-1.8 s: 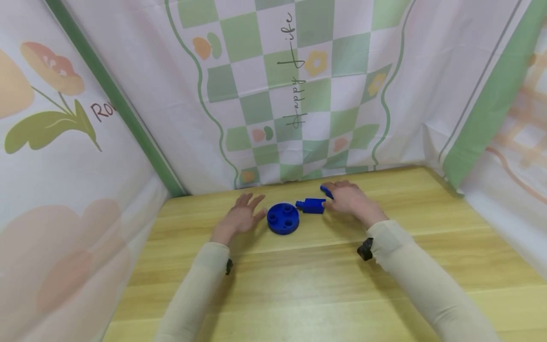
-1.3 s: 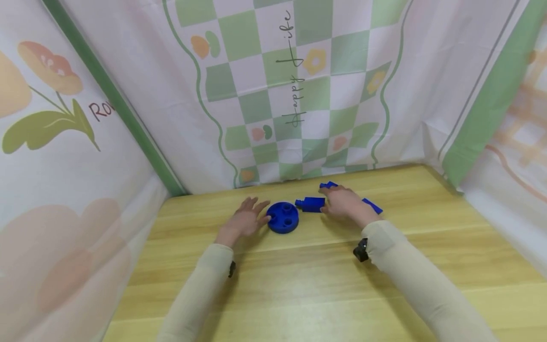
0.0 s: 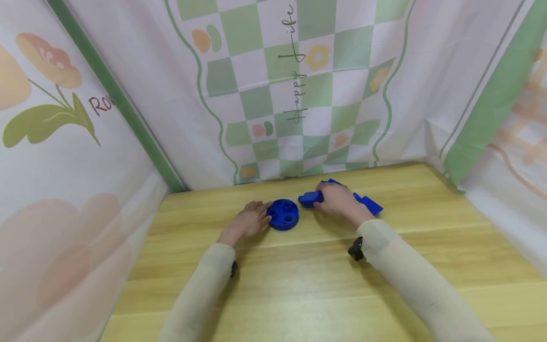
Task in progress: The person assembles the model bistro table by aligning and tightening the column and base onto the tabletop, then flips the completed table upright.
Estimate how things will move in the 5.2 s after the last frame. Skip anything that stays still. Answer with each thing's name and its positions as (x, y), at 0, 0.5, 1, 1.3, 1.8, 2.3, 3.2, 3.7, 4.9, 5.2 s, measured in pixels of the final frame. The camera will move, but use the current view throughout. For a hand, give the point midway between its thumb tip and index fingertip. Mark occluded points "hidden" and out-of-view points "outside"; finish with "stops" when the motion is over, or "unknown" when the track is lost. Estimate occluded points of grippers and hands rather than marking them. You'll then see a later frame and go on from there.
blue table leg with threaded tip: (310, 199) (311, 194) (304, 194) (301, 195) (295, 200) (292, 204) (290, 210) (287, 209) (290, 206) (290, 206)
right hand: (326, 198) (321, 191) (314, 190) (309, 192) (302, 200) (298, 204) (299, 213) (292, 211) (299, 203) (302, 207)

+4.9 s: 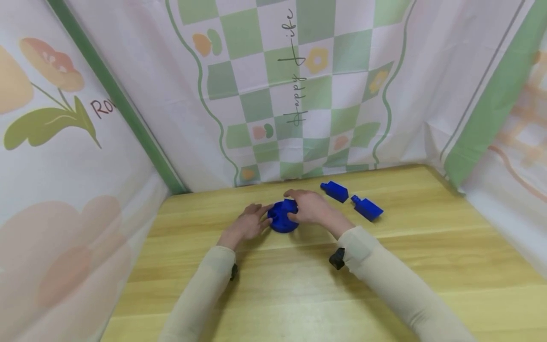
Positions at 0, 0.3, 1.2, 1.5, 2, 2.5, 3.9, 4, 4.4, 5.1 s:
blue table leg with threaded tip: (290, 208) (290, 208) (291, 212) (291, 213) (290, 214) (290, 213) (278, 212) (278, 212) (289, 212) (284, 210)
right hand: (299, 205) (301, 209) (300, 214) (299, 214) (300, 214) (309, 209) (324, 199) stops

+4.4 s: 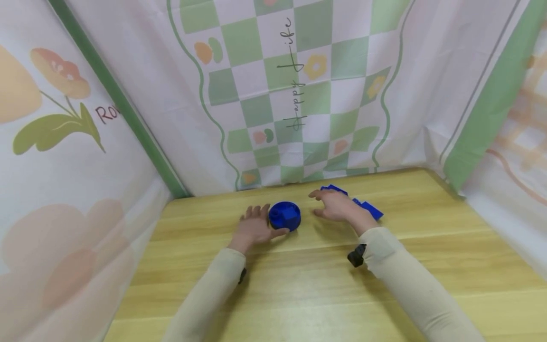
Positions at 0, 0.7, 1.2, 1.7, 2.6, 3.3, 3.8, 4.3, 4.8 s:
blue table leg with threaded tip: (289, 216) (284, 213) (280, 214) (274, 215) (271, 214) stops
right hand: (323, 203) (322, 204) (326, 203) (333, 199) (345, 192) (351, 191) (352, 197) (354, 198) (347, 189)

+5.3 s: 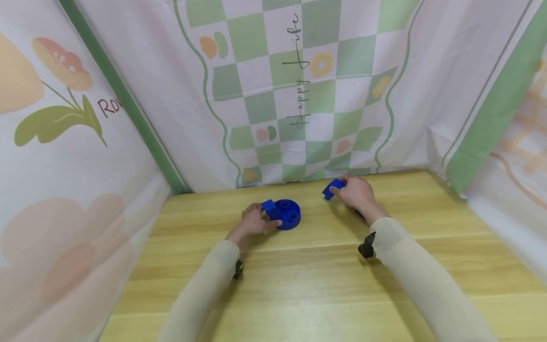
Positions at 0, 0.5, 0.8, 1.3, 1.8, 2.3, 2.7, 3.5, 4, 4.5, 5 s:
blue table leg with threaded tip: (334, 188) (329, 187) (326, 187) (317, 187) (310, 192) (305, 195) (302, 199) (299, 203) (296, 207) (291, 209) (288, 205)
right hand: (346, 184) (342, 185) (338, 184) (330, 184) (323, 187) (316, 190) (312, 194) (307, 202) (305, 207) (300, 208) (300, 206)

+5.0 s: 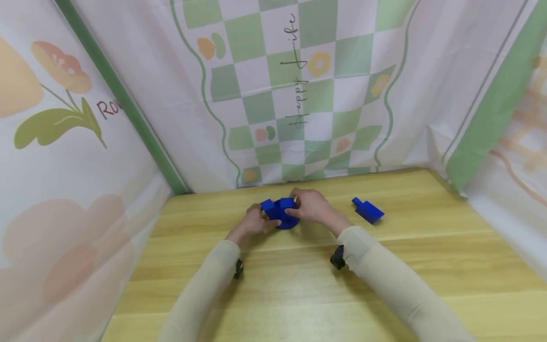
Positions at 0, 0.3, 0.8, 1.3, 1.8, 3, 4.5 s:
right hand: (300, 206) (298, 202) (304, 202) (304, 202) (303, 204) (305, 207) (333, 202)

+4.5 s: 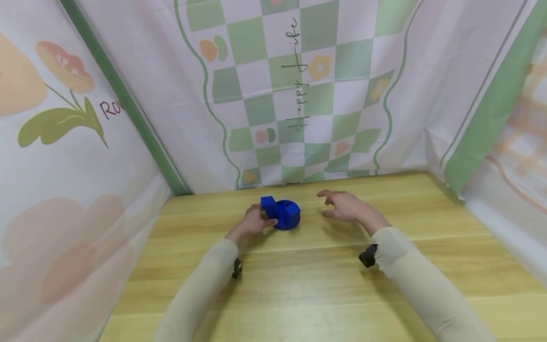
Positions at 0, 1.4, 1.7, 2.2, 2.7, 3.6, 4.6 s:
blue table leg with threaded tip: (269, 206) (275, 196) (274, 196) (278, 194) (279, 194) stops
blue table leg with threaded tip: (292, 214) (279, 213) (278, 214) (274, 212) (272, 211) stops
right hand: (332, 204) (341, 202) (340, 202) (347, 201) (357, 202) (376, 206) (382, 209)

